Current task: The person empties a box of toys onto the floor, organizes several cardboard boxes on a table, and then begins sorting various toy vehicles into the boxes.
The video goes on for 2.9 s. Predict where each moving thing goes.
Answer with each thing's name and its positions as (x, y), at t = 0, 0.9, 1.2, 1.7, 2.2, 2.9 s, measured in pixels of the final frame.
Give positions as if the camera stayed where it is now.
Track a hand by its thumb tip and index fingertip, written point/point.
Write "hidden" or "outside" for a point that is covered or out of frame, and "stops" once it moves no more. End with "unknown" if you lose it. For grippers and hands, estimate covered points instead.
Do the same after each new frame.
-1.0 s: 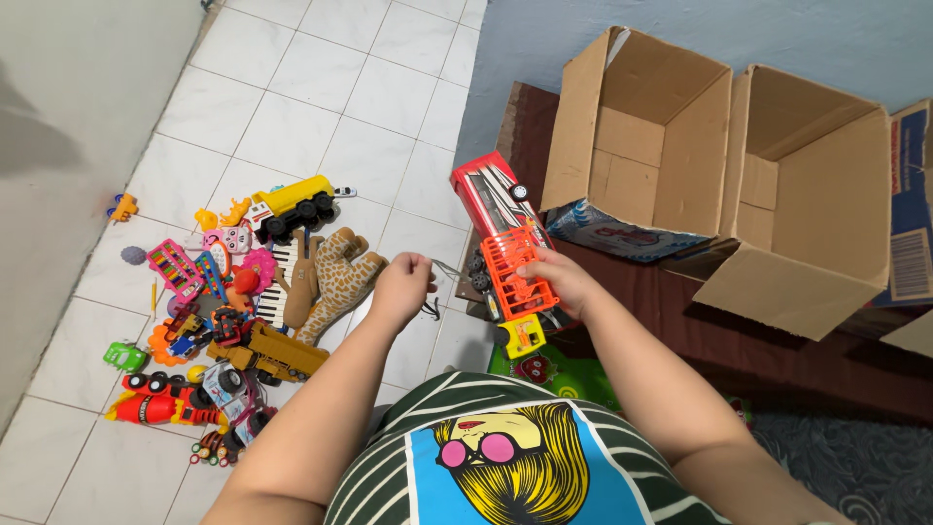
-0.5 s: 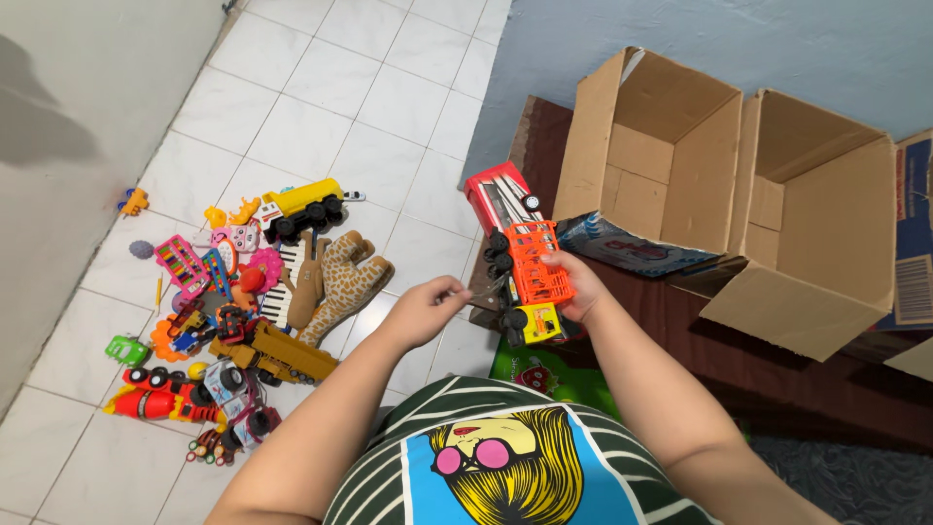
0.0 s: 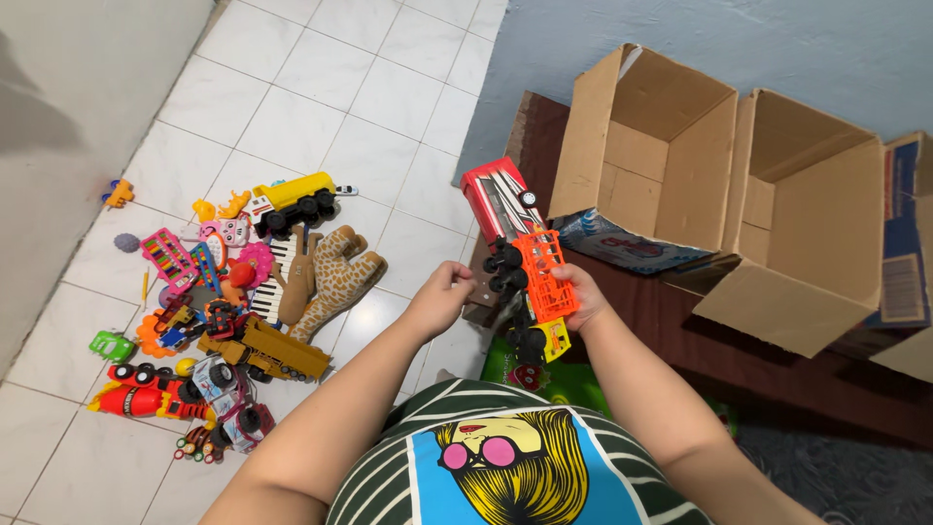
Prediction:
orange and yellow toy cage truck: (538, 292) (577, 300) (569, 300) (569, 295) (533, 265) (366, 325)
thin dark string: (480, 289) hidden hidden (524, 321) (424, 336) (405, 385)
left hand: (475, 283)/(471, 273) (528, 286)/(528, 296) (533, 285)/(524, 294) (514, 335)/(509, 334) (395, 320)/(393, 325) (385, 394)/(391, 397)
right hand: (557, 270)/(532, 260) (588, 292)/(582, 261) (576, 294)/(578, 258) (576, 284)/(579, 256) (556, 241)/(545, 240) (369, 316)/(384, 322)

